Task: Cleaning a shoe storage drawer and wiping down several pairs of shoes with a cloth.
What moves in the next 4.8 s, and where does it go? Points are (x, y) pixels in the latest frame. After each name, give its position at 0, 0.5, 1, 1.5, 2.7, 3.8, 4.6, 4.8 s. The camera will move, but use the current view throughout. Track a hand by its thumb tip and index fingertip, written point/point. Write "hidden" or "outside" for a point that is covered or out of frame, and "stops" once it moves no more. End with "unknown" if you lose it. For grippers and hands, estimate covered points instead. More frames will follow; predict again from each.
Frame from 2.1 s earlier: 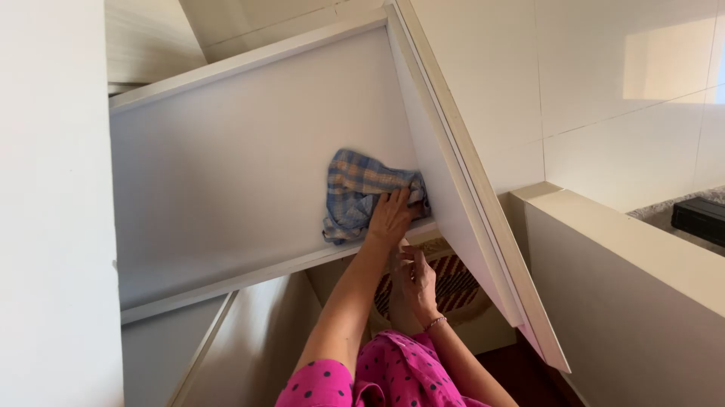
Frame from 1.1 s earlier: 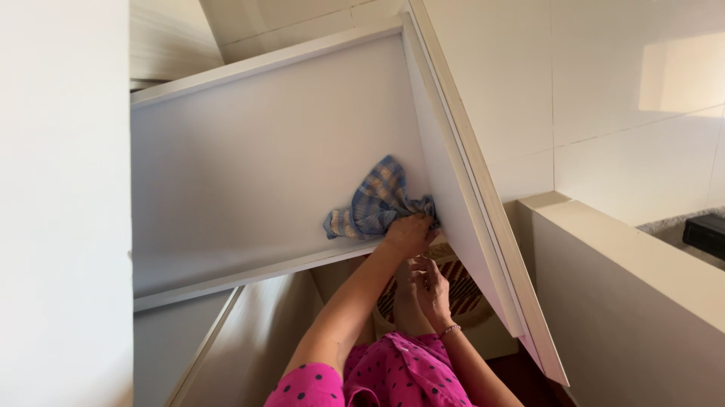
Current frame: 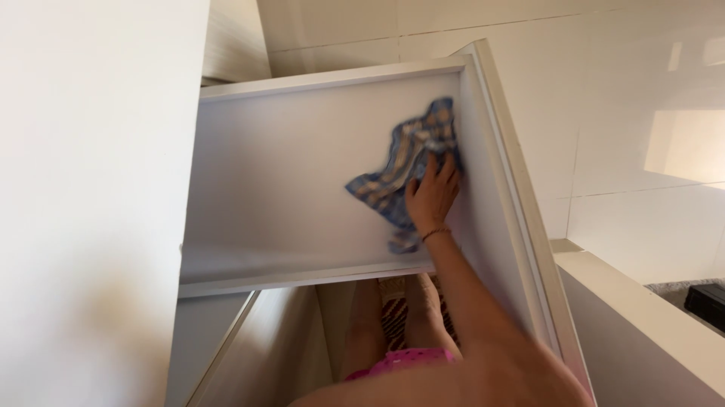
blue plaid cloth: (408, 167) (407, 148) (402, 152) (366, 131) (295, 149) (445, 128) (486, 218) (501, 254)
left hand: (426, 233)/(439, 226) (387, 221)/(393, 196) (348, 225)/(339, 180) (352, 245)/(328, 210) (350, 243)/(335, 209) (352, 252)/(330, 206) (403, 312)/(378, 262) (418, 324)/(400, 268)
right hand: (414, 180)/(432, 152) (415, 159)/(432, 121) (411, 156)/(407, 119) (357, 126)/(344, 101) (274, 135)/(247, 119) (462, 129)/(470, 98) (491, 256)/(511, 219) (509, 295)/(528, 260)

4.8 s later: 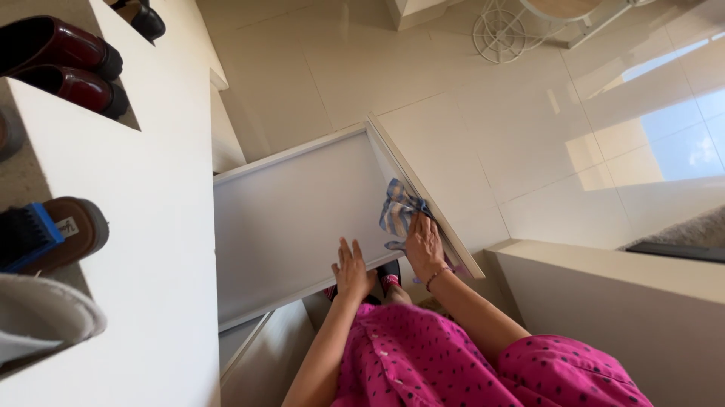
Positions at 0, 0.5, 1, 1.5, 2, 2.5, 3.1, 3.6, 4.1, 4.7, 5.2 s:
blue plaid cloth: (402, 213) (426, 247) (476, 292) (434, 265) (414, 254) (398, 241) (461, 234) (408, 205) (364, 145) (366, 148) (398, 200)
left hand: (373, 274)/(352, 240) (384, 270)/(365, 234) (397, 271)/(379, 238) (431, 283)/(434, 246) (387, 237)/(394, 254) (369, 234)/(383, 233) (394, 239)/(394, 224) (426, 263)/(416, 240) (448, 278)/(441, 248) (433, 285)/(440, 253) (442, 288)/(437, 252)
right hand: (415, 236)/(417, 211) (437, 278)/(443, 250) (515, 286)/(489, 266) (455, 263)/(437, 240) (437, 242)/(424, 232) (436, 241)/(423, 221) (492, 233)/(485, 220) (427, 224)/(429, 193) (382, 164)/(385, 153) (379, 155)/(387, 153) (419, 218)/(418, 214)

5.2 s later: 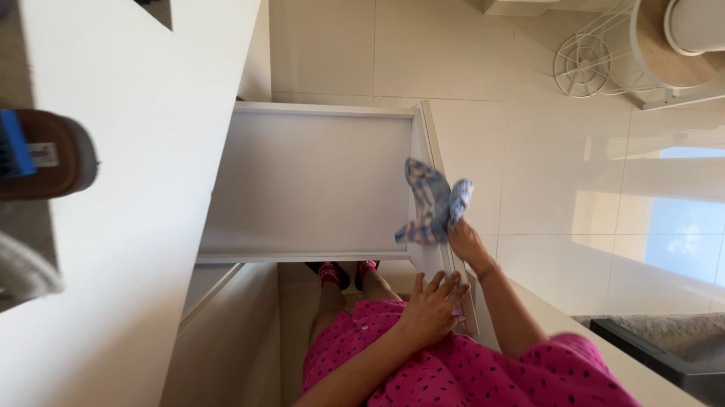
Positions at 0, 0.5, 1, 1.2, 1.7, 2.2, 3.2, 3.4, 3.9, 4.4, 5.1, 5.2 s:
blue plaid cloth: (434, 203) (478, 296) (408, 190) (355, 178) (380, 215) (323, 203) (366, 112) (413, 121) (440, 221) (364, 227) (485, 332) (497, 333)
left hand: (457, 320)/(466, 283) (451, 301)/(451, 286) (371, 263)/(365, 255) (348, 261)/(342, 256) (341, 260)/(329, 251) (348, 255)/(330, 241) (355, 266)/(348, 240) (355, 267)/(348, 241) (356, 269)/(347, 240) (348, 268)/(330, 236) (390, 290)/(380, 256) (422, 289)/(413, 258)
right hand: (449, 231)/(449, 226) (508, 341)/(503, 328) (419, 227)/(413, 199) (357, 199)/(347, 183) (356, 233)/(358, 230) (326, 233)/(323, 227) (354, 137)/(347, 111) (395, 135)/(403, 111) (412, 238)/(432, 223) (355, 249)/(347, 235) (503, 326)/(496, 325) (518, 324)/(510, 320)

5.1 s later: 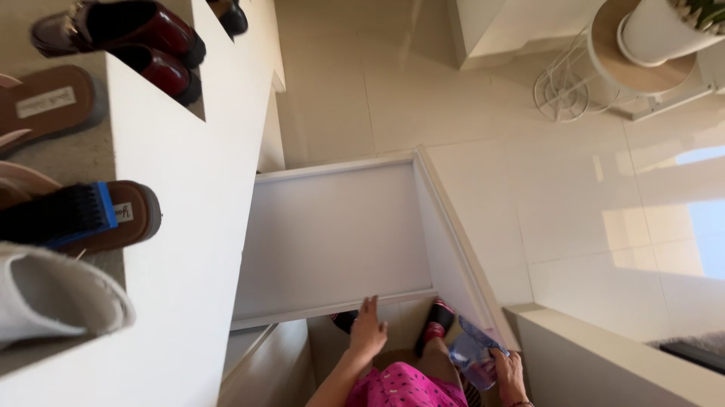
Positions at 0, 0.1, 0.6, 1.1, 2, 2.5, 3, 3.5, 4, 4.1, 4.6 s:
blue plaid cloth: (477, 353) (486, 350) (556, 308) (517, 269) (474, 154) (422, 156) (369, 223) (259, 244) (205, 288) (213, 286) (236, 283)
left hand: (382, 324)/(369, 295) (408, 318)/(396, 292) (467, 283)/(443, 270) (454, 263)/(443, 256) (430, 213)/(419, 219) (440, 253)/(434, 252) (406, 305)/(400, 303) (341, 303)/(337, 304) (341, 302)/(338, 309) (348, 305)/(345, 312) (350, 297)/(347, 303)
right hand: (491, 344)/(486, 344) (501, 339)/(494, 337) (580, 298)/(571, 302) (542, 250)/(534, 248) (498, 143)/(476, 138) (425, 135)/(419, 142) (370, 208)/(358, 211) (257, 235)/(247, 238) (224, 299)/(199, 300) (226, 301)/(209, 301) (238, 299)/(220, 299)

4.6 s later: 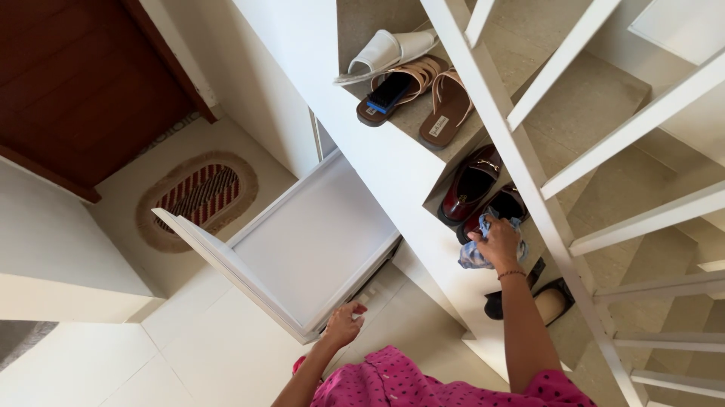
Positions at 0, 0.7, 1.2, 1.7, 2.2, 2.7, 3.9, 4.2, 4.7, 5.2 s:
blue plaid cloth: (487, 243) (454, 263) (380, 296) (390, 276) (412, 273) (411, 240) (529, 359) (523, 348) (493, 377) outside
black flat shoe with tan insole: (548, 304) (548, 304) (548, 304) (548, 304) (548, 304) (548, 304) (587, 306) (565, 292) (511, 356) (358, 356)
left hand: (363, 317)/(364, 310) (364, 302)/(365, 292) (371, 270)/(373, 259) (368, 254)/(368, 251) (361, 268)/(361, 267) (348, 267)/(350, 266) (452, 319)/(454, 315) (436, 317)/(437, 312) (429, 349)/(432, 342) (350, 369)/(350, 355)
right hand: (469, 233)/(488, 217) (451, 238)/(453, 237) (376, 259)/(374, 270) (384, 261)/(389, 265) (427, 252)/(428, 243) (425, 206)/(433, 230) (550, 326)/(566, 309) (537, 316)/(540, 309) (503, 339)/(518, 336) outside/(365, 401)

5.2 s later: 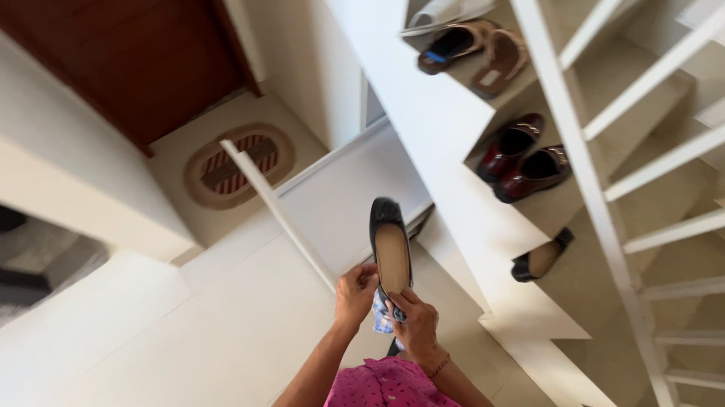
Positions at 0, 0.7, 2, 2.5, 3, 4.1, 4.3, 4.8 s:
blue plaid cloth: (385, 315) (345, 281) (335, 164) (390, 234) (412, 162) (373, 168) (379, 198) (421, 242)
black flat shoe with tan insole: (391, 254) (292, 194) (287, 160) (284, 148) (306, 168) (317, 201) (313, 205) (296, 184)
left hand: (375, 275)/(374, 267) (287, 190)/(303, 184) (325, 161)/(324, 173) (305, 164)/(311, 160) (335, 168)/(342, 169) (364, 186)/(358, 204) (361, 187)/(357, 207) (334, 178)/(330, 194)
right hand: (389, 302)/(390, 296) (344, 275)/(334, 265) (345, 112)/(345, 79) (410, 198)/(401, 208) (429, 134)/(425, 113) (377, 168)/(372, 147) (378, 172)/(371, 153) (439, 206)/(432, 211)

